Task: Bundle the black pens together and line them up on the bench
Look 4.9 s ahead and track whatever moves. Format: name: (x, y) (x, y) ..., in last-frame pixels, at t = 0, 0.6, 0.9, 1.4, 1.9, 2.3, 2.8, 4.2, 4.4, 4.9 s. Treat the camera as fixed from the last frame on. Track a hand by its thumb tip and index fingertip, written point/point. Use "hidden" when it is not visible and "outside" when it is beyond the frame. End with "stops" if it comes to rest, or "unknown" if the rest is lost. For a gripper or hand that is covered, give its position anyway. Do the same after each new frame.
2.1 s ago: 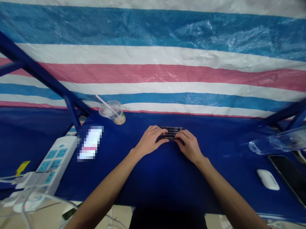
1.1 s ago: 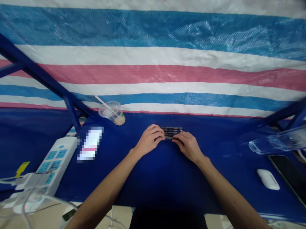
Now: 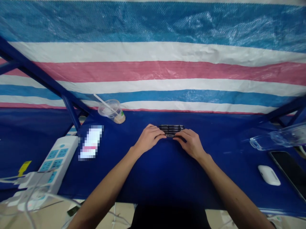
bunch of black pens: (171, 129) (171, 129) (171, 129) (171, 129) (171, 129) (171, 129) (170, 129) (170, 149) stops
black pen: (171, 136) (172, 132) (174, 130) (174, 131) (171, 120) (170, 124) (170, 123) (170, 143) stops
left hand: (167, 137)/(165, 136) (164, 132)/(162, 131) (163, 132)/(162, 131) (164, 132)/(163, 132) (162, 120)/(161, 120) (161, 121)/(161, 123) (164, 129)/(166, 121) (166, 156)/(169, 143) stops
right hand: (174, 138)/(175, 136) (188, 126)/(181, 129) (192, 123)/(183, 129) (192, 125)/(186, 132) (180, 119)/(180, 120) (180, 121)/(178, 123) (175, 129)/(174, 127) (175, 154)/(173, 142) stops

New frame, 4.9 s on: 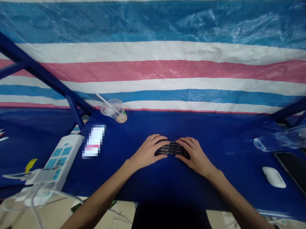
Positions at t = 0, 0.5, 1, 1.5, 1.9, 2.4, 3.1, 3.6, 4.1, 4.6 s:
black pen: (173, 142) (173, 143) (173, 142) (171, 133) (170, 133) (171, 134) stops
left hand: (166, 156)/(170, 144) (167, 158)/(166, 154) (168, 142)/(169, 142) (168, 133)/(167, 132) (168, 135)/(168, 131) (168, 137)/(168, 132) (169, 137)/(169, 131) (167, 135)/(168, 135) (168, 136)/(169, 134) (169, 139)/(170, 135)
right hand: (177, 155)/(176, 142) (180, 153)/(178, 141) (174, 145)/(173, 137) (174, 134)/(172, 134) (174, 135)/(171, 134) (176, 135)/(173, 134) (175, 136)/(172, 134) (174, 137)/(172, 135) stops

